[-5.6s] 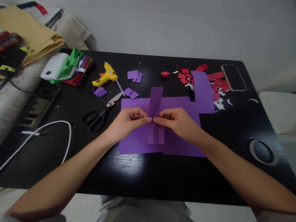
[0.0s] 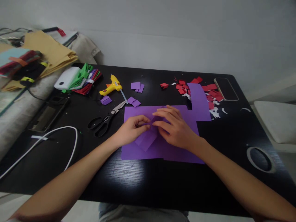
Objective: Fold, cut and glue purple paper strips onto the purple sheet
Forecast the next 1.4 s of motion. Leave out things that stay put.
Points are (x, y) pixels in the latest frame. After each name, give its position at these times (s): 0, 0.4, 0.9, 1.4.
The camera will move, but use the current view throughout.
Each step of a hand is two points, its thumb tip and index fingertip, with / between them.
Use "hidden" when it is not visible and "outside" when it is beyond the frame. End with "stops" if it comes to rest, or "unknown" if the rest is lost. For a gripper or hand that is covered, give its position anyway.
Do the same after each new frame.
left hand: (151, 127)/(151, 125) (152, 128)/(154, 123) (153, 133)/(155, 126) (150, 128)/(151, 119)

